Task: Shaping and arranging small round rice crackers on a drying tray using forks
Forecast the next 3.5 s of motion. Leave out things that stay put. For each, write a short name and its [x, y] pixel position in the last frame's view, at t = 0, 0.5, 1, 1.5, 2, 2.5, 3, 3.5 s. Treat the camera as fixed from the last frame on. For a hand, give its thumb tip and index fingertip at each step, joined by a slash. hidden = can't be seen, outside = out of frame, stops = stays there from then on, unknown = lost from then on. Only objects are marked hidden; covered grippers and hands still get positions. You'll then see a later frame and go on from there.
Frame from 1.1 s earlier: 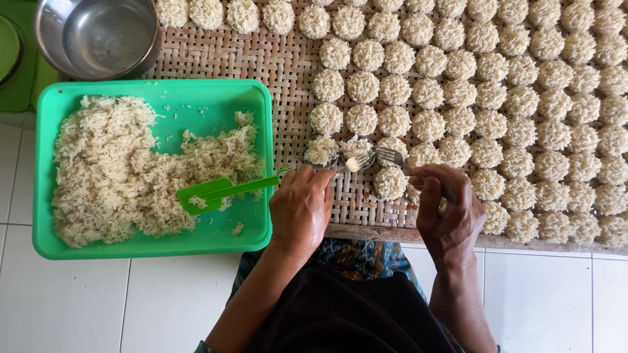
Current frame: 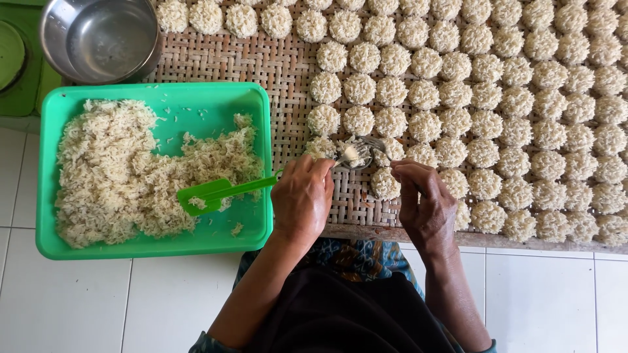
metal fork: [338, 161] [324, 152] [330, 158] [312, 155] [322, 166] [328, 160] [323, 172] [328, 170]
metal fork: [389, 158] [393, 154] [388, 160] [380, 159] [374, 162] [383, 159] [397, 166] [381, 168]
left hand: [325, 174]/[329, 165] [303, 169]/[308, 161] [314, 172]/[317, 162] [293, 172]/[297, 164] [308, 182]/[311, 170] [312, 177]/[317, 166] [305, 188]/[309, 179] [308, 186]/[313, 177]
right hand: [406, 169]/[398, 167] [416, 168]/[408, 167] [412, 169]/[404, 168] [405, 171]/[395, 172] [393, 168]/[386, 170] [408, 168]/[398, 166] [423, 166]/[416, 171] [404, 170]/[398, 173]

